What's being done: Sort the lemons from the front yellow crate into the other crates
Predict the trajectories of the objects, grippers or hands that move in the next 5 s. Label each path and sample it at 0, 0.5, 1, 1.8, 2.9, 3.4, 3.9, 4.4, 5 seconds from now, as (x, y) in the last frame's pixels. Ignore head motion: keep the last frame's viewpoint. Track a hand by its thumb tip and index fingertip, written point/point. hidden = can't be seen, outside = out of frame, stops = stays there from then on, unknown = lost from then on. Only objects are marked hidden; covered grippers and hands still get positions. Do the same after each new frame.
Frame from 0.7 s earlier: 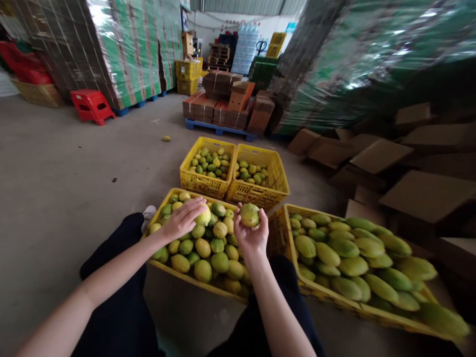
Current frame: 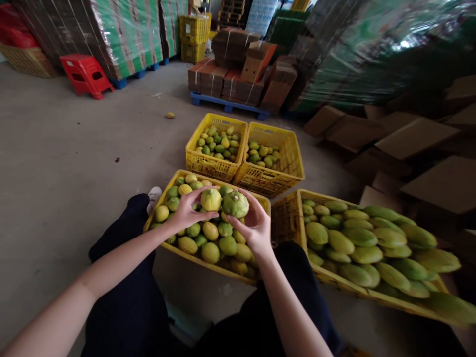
large bumpy green lemon: (235, 204) (227, 212) (233, 200) (232, 200) (233, 202) (233, 204) (232, 209) (235, 207) (243, 205)
yellow-green lemon: (210, 200) (207, 204) (207, 191) (213, 189) (213, 193) (214, 195) (212, 198) (216, 197) (213, 200)
left hand: (218, 213)/(216, 190) (206, 191)/(217, 201) (212, 198)/(209, 178) (208, 192)/(208, 184) (211, 199)/(209, 188) (205, 198)/(209, 190) (217, 207)/(217, 197) (213, 198)/(212, 192) (218, 212)/(217, 193)
right hand: (227, 217)/(241, 190) (235, 200)/(226, 205) (226, 205)/(241, 198) (237, 201)/(237, 196) (240, 198)/(236, 199) (243, 196)/(237, 194) (235, 196)/(232, 198) (244, 199)/(238, 196) (229, 210)/(245, 195)

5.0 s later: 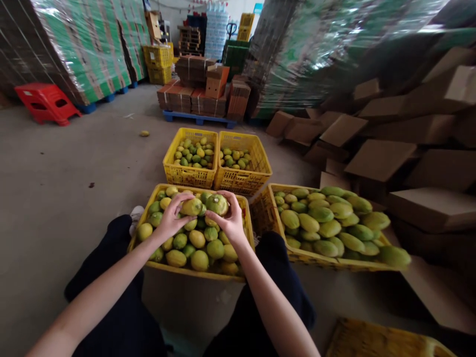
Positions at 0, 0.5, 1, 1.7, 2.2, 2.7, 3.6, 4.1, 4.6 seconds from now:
large bumpy green lemon: (216, 205) (217, 214) (212, 216) (213, 211) (211, 224) (214, 212) (249, 205) (195, 279) hidden
yellow-green lemon: (191, 206) (179, 205) (181, 213) (184, 208) (181, 218) (180, 211) hidden hidden hidden
left hand: (197, 217)/(193, 200) (177, 195)/(187, 197) (180, 201)/(184, 194) (179, 202)/(188, 197) (181, 197)/(188, 211) (177, 200)/(183, 196) (166, 159)/(164, 166) (166, 226)/(161, 229) (159, 224)/(153, 224)
right hand: (205, 212)/(217, 196) (223, 200)/(211, 202) (218, 204)/(212, 200) (219, 207)/(214, 200) (213, 208)/(205, 211) (219, 199)/(211, 198) (257, 196)/(251, 191) (186, 253)/(190, 243) (247, 165)/(245, 167)

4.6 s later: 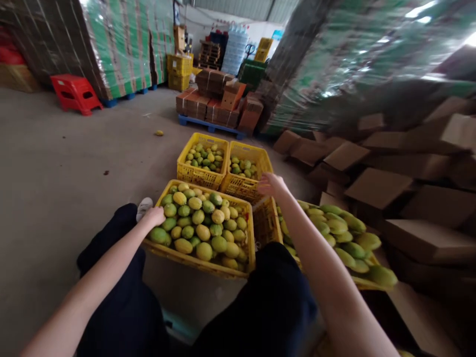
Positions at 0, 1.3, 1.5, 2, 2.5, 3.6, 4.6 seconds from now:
smooth yellow lemon: hidden (233, 222) (231, 220) (226, 216) (227, 214) (224, 204) (216, 212)
ridged green lemon: hidden hidden hidden (202, 201) (193, 206) (198, 210) (201, 211)
left hand: (172, 215)/(167, 214) (174, 215)/(171, 206) (173, 217)/(172, 206) (199, 192)/(202, 203) (193, 186)/(199, 201) (197, 194)/(203, 202) (200, 198)/(208, 209)
right hand: (260, 172)/(257, 175) (235, 210)/(231, 209) (233, 210)/(229, 210) (231, 210)/(227, 206) (228, 204)/(224, 205) (226, 205)/(227, 200) (212, 217)/(219, 207)

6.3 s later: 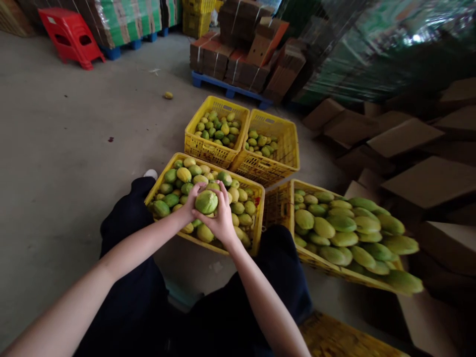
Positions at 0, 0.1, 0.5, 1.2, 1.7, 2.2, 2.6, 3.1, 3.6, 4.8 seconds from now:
ridged green lemon: (206, 202) (203, 203) (220, 197) (219, 197) (220, 200) (222, 201) (223, 199) (236, 188) (234, 186) (231, 184)
right hand: (191, 210)/(204, 190) (191, 212)/(203, 190) (210, 201)/(221, 183) (208, 199)/(224, 184) (222, 187)/(214, 196) (226, 189)/(216, 196) (226, 186)/(217, 194) (225, 191)/(239, 178) (227, 192)/(240, 178) (242, 187)/(237, 180)

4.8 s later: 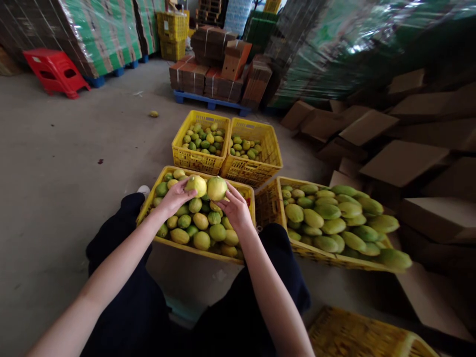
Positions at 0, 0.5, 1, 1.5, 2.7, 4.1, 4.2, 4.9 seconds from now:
ridged green lemon: (216, 188) (216, 197) (209, 196) (221, 196) (214, 200) (243, 200) (238, 203) (227, 199)
left hand: (199, 190)/(196, 179) (194, 179)/(195, 183) (198, 184)/(195, 182) (207, 204)/(202, 183) (193, 184)/(202, 186) (194, 157)/(198, 162) (192, 187)/(191, 191) (179, 212)/(171, 209)
right hand: (226, 190)/(222, 184) (218, 191)/(217, 193) (216, 193)/(214, 193) (207, 200)/(218, 188) (217, 190)/(213, 193) (249, 192)/(240, 189) (244, 192)/(236, 191) (235, 173)/(231, 171)

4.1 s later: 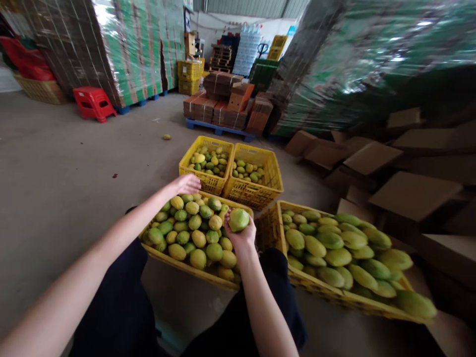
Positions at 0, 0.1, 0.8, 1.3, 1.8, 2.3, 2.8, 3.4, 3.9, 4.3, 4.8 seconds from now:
ridged green lemon: (239, 219) (234, 222) (224, 217) hidden hidden hidden hidden hidden hidden hidden hidden
oval green lemon: hidden hidden hidden hidden (182, 220) (223, 228) (221, 228) (220, 227) (220, 221) (234, 193) (228, 206)
pale green lemon: hidden hidden hidden hidden hidden hidden hidden hidden (192, 202) (209, 192) (202, 199)
left hand: (196, 176)/(200, 181) (193, 203)/(192, 208) (179, 227)/(171, 224) (178, 232)/(174, 224) (185, 217)/(183, 216) (184, 231)/(177, 229) (188, 230)/(175, 225) unknown
right hand: (245, 213)/(237, 209) (240, 212)/(233, 210) (232, 193)/(229, 192) (241, 213)/(243, 213) (207, 217)/(203, 221) (222, 218)/(223, 219) (221, 217)/(222, 218) (221, 217)/(220, 218) (222, 216)/(221, 214) (231, 198)/(240, 187) (218, 213)/(232, 199)

